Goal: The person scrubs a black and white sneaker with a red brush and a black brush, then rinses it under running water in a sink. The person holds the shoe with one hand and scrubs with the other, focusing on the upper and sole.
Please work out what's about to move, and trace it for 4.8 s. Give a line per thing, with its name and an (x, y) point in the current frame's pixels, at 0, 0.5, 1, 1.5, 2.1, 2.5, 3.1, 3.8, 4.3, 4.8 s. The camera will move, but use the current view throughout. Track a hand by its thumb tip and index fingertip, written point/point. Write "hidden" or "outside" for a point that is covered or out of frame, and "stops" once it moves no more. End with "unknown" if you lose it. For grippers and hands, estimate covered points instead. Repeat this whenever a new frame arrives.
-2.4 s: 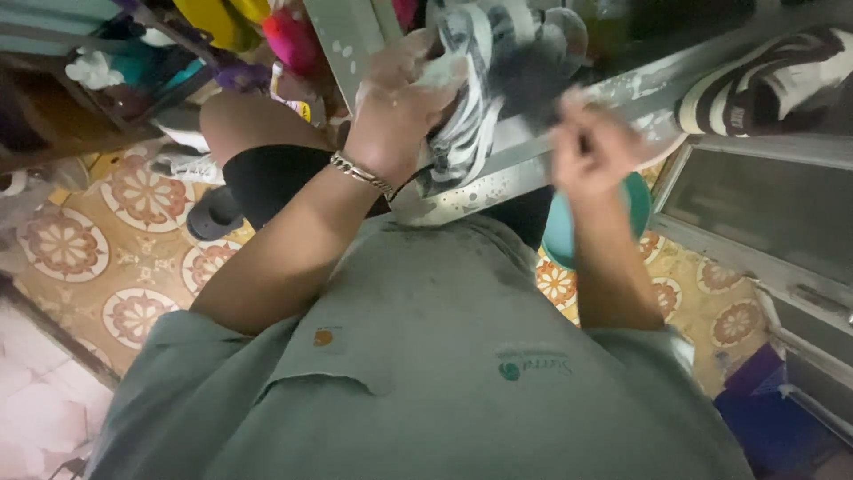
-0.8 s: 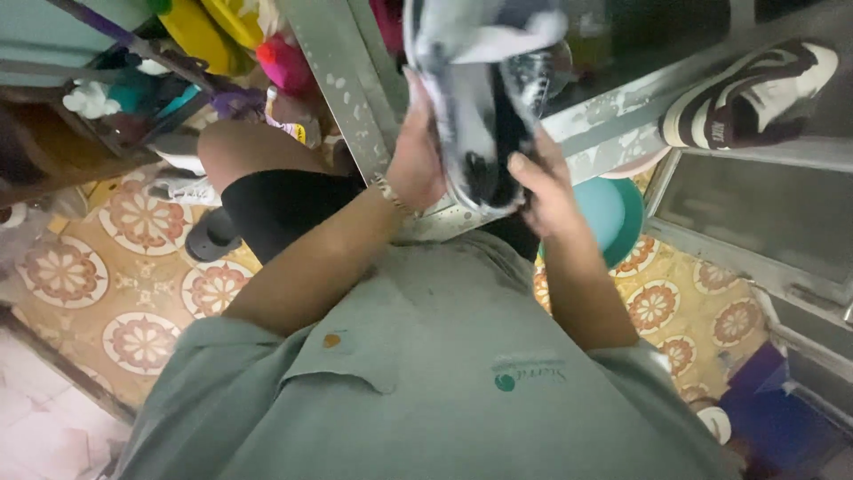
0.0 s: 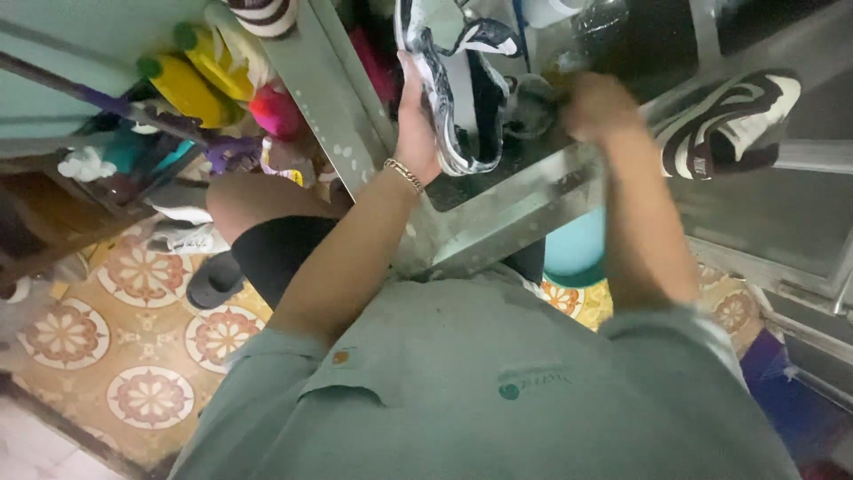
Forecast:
black and white sneaker: (456, 73) (497, 88) (489, 94) (477, 82) (482, 95) (484, 100) (481, 89) (483, 114) (471, 84) (487, 109)
black scrubbing brush: (536, 104) (515, 113) (497, 124) (497, 122) (492, 136) (507, 139) (499, 132) (512, 130) (488, 148) (506, 137)
left hand: (400, 59)/(451, 44) (449, 64)/(475, 52) (443, 61)/(466, 48) (434, 54)/(438, 35) (454, 60)/(454, 41) (444, 68)/(448, 43) (443, 73)/(454, 34) (457, 80)/(462, 48) (424, 81)/(449, 28) (457, 73)/(458, 40)
right hand: (573, 119)/(565, 107) (526, 134)/(524, 135) (505, 158)/(506, 144) (504, 180)/(502, 167) (493, 183)/(484, 182) (502, 175)/(495, 181) (500, 180)/(499, 158) (513, 164)/(508, 156) (493, 184)/(482, 188) (515, 158)/(515, 153)

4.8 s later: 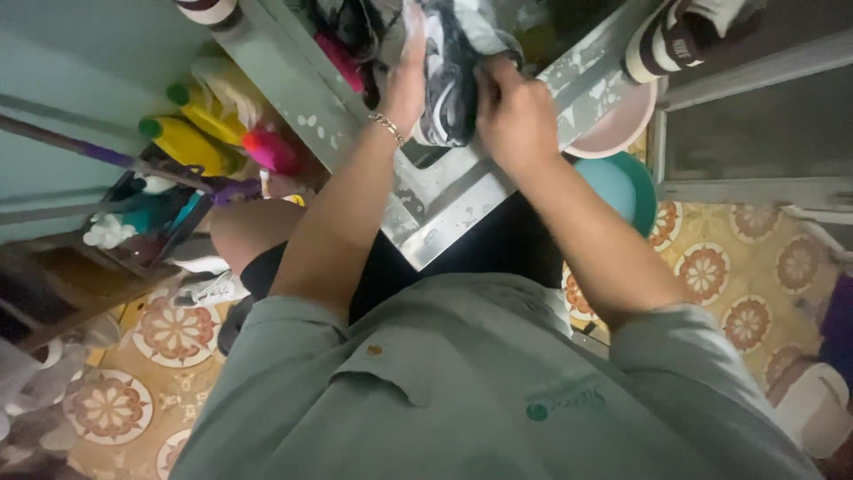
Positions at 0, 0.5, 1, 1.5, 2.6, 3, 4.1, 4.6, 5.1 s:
black and white sneaker: (453, 64) (452, 62) (463, 89) (470, 158) (464, 175) (461, 179) stops
black scrubbing brush: (467, 64) (460, 84) (493, 66) (505, 144) (453, 180) (450, 185) (452, 185) (469, 185) (463, 189)
left hand: (412, 30)/(409, 3) (405, 6)/(426, 36) (431, 28)/(435, 27) (468, 113)/(457, 107) (442, 217)/(430, 161) (439, 223)/(434, 162) (441, 222)/(431, 163) (437, 223)/(433, 164) (433, 226)/(432, 163)
right hand: (481, 83)/(481, 80) (493, 128)/(486, 131) (525, 97)/(514, 84) (564, 138)/(536, 130) (505, 167)/(482, 167) (509, 187)/(485, 184) (501, 183)/(481, 182) (504, 186)/(503, 184) (500, 190)/(498, 191)

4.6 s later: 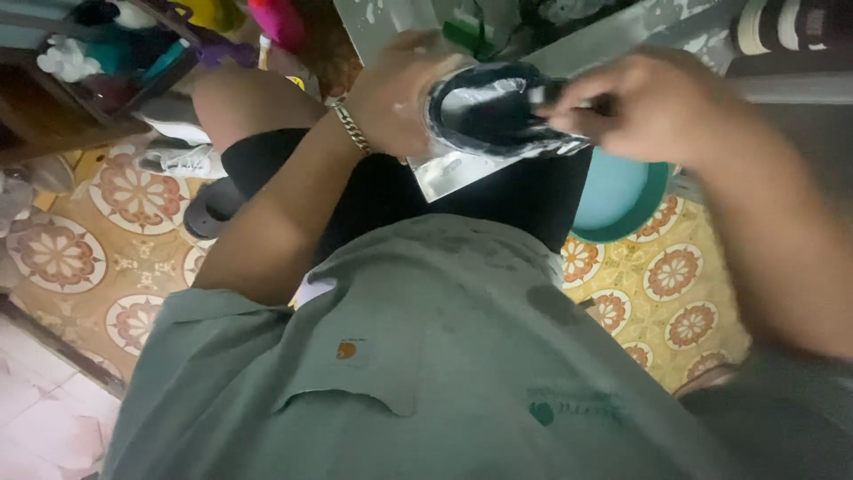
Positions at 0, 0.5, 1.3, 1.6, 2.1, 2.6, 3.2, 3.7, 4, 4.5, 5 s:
black and white sneaker: (507, 112) (504, 111) (500, 114) (499, 114) (493, 116) (503, 118) (498, 122) (490, 120) stops
black scrubbing brush: (514, 113) (509, 116) (508, 120) (515, 120) (488, 124) (525, 125) (511, 127) (505, 124) (508, 128) (469, 120) (479, 121)
left hand: (463, 149)/(478, 76) (457, 152)/(477, 75) (451, 157)/(469, 82) (449, 161)/(469, 79) (452, 159)/(465, 77) (457, 157)/(469, 82) (456, 163)/(470, 90) (446, 157)/(457, 94) stops
right hand: (556, 126)/(553, 123) (549, 130)/(545, 130) (555, 131)/(536, 121) (564, 135)/(536, 119) (556, 141)/(520, 125) (572, 132)/(560, 126) (557, 143)/(544, 142) (559, 132)/(535, 126) (567, 139)/(543, 127) (546, 150)/(508, 119) (547, 126)/(519, 126)

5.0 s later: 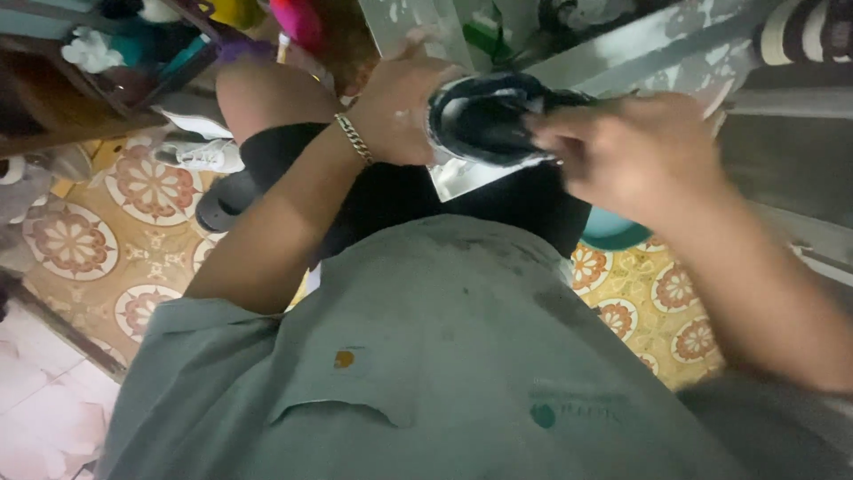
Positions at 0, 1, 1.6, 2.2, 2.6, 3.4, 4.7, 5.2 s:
black and white sneaker: (507, 120) (504, 126) (502, 126) (478, 26) outside outside outside outside
black scrubbing brush: (498, 125) (519, 131) (524, 128) outside outside stops
left hand: (465, 162)/(475, 95) (458, 155)/(473, 88) (462, 157)/(477, 94) (426, 91)/(412, 29) (464, 21)/outside outside outside outside
right hand: (565, 132)/(537, 132) (565, 145)/(551, 142) (575, 137)/(554, 135) outside outside outside outside outside

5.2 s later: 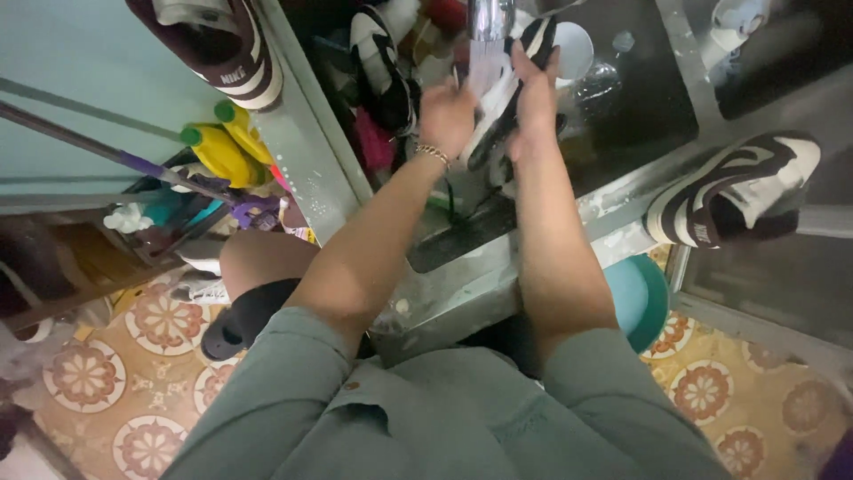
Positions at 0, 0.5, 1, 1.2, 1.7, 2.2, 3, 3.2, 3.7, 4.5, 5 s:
black and white sneaker: (509, 91) (507, 98) (501, 105) (499, 110) (510, 81) (539, 63) (484, 149) (481, 147) (473, 149) (479, 138) (478, 138)
left hand: (464, 93)/(470, 109) (520, 95)/(495, 102) (509, 76)/(485, 92) (517, 82)/(494, 95) (506, 59)/(480, 94) (498, 80)/(505, 67) (497, 90)/(485, 70) (507, 81)/(493, 55) (509, 63)/(508, 65) (499, 65)/(499, 64) (477, 82)/(480, 59)
right hand: (515, 47)/(557, 48) (538, 45)/(501, 49) (524, 75)/(491, 67) (515, 79)/(486, 75) (518, 54)/(503, 62) (517, 50)/(596, 26) (517, 138)/(484, 134) (508, 137)/(479, 133) (470, 150)/(482, 169) (477, 128)/(475, 125) (490, 127)/(482, 137)

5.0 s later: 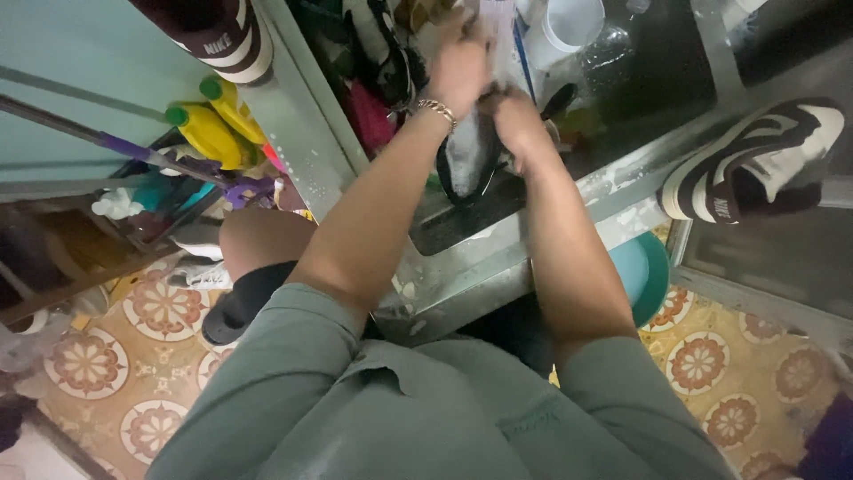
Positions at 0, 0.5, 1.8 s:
black and white sneaker: (477, 113) (481, 82) (481, 94)
left hand: (475, 52)/(478, 27) (492, 74)/(465, 5) (449, 84)/(479, 30)
right hand: (490, 101)/(482, 112) (509, 81)/(502, 54) (491, 83)/(512, 37)

